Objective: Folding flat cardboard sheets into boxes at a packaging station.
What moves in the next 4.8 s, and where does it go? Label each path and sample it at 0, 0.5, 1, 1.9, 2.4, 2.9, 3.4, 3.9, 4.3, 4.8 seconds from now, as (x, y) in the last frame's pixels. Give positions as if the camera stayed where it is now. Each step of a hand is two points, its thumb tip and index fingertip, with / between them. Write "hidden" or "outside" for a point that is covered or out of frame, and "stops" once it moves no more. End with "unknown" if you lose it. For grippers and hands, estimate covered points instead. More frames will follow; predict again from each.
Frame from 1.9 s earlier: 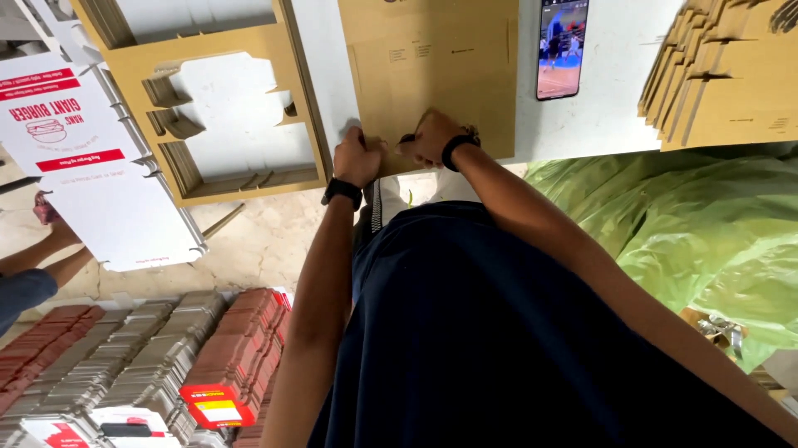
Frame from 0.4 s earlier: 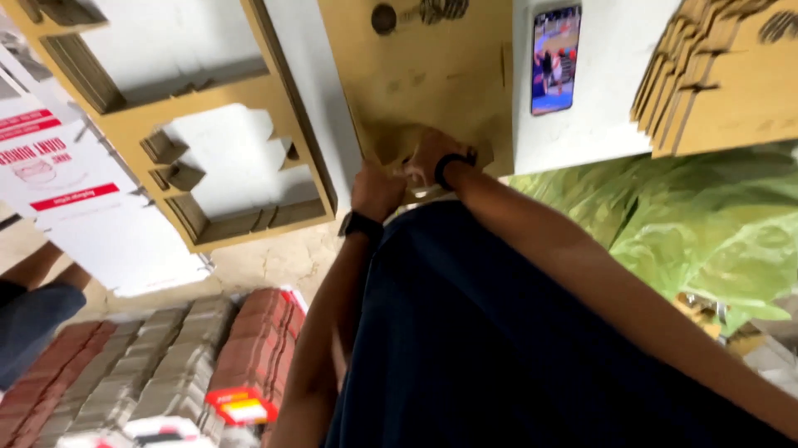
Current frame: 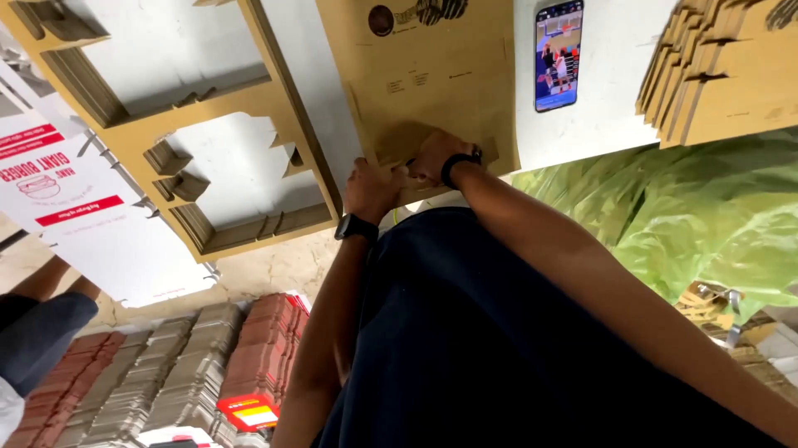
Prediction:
left hand: (401, 170)/(371, 172) (380, 135)/(365, 150) (389, 127)/(362, 138) (378, 99)/(359, 113) (370, 105)/(353, 113) (381, 125)/(367, 130) (373, 140)/(363, 150) (387, 145)/(368, 153) (383, 145)/(365, 150) (394, 147)/(376, 151)
right hand: (411, 169)/(418, 175) (418, 170)/(424, 176) (414, 171)/(433, 177) (383, 118)/(400, 98) (369, 114)/(393, 126) (388, 114)/(395, 132) (400, 162)/(411, 160) (385, 160)/(417, 171) (396, 151)/(414, 167) (410, 148)/(419, 160)

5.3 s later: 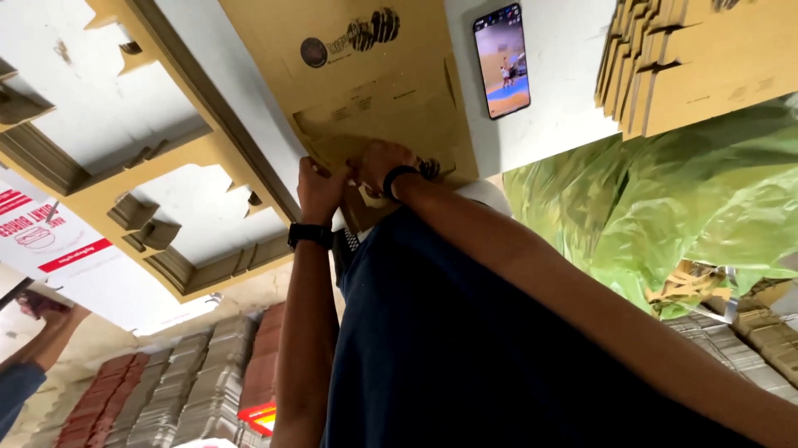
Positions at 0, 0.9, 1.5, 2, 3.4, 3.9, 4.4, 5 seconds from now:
brown printed die-cut cardboard sheet stack: (368, 103) (380, 107) (383, 103) (381, 109) (376, 102) (377, 93) (372, 84) (375, 96)
left hand: (351, 166)/(328, 163) (324, 159)/(311, 164) (372, 192)/(343, 193) (403, 144)/(359, 121) (453, 163)/(413, 89) (418, 154)/(406, 83) (426, 155)/(404, 76) (459, 142)/(394, 82)
right hand: (371, 174)/(372, 181) (347, 179)/(363, 188) (426, 142)/(440, 147) (451, 150)/(468, 169) (455, 149)/(473, 152) (445, 144)/(443, 152) (450, 142)/(457, 155) (448, 122)/(469, 134)

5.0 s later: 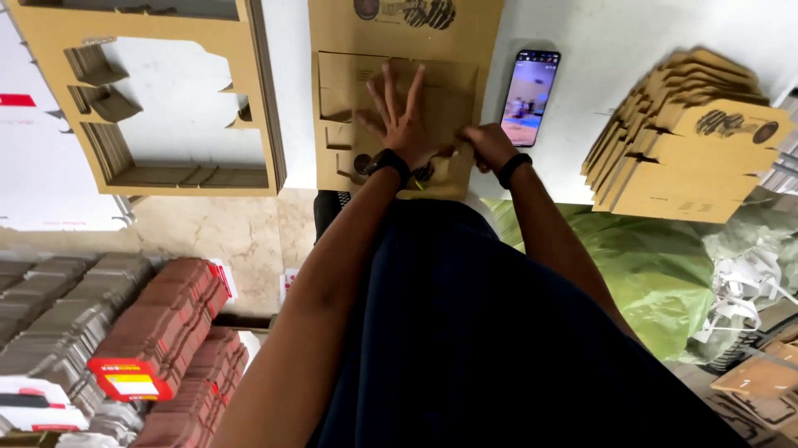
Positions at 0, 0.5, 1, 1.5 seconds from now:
left hand: (457, 154)/(425, 69) (448, 133)/(421, 65) (433, 141)/(420, 61) (446, 135)/(424, 64)
right hand: (457, 129)/(471, 147) (448, 128)/(446, 152) (445, 126)/(465, 149) (476, 113)/(474, 133)

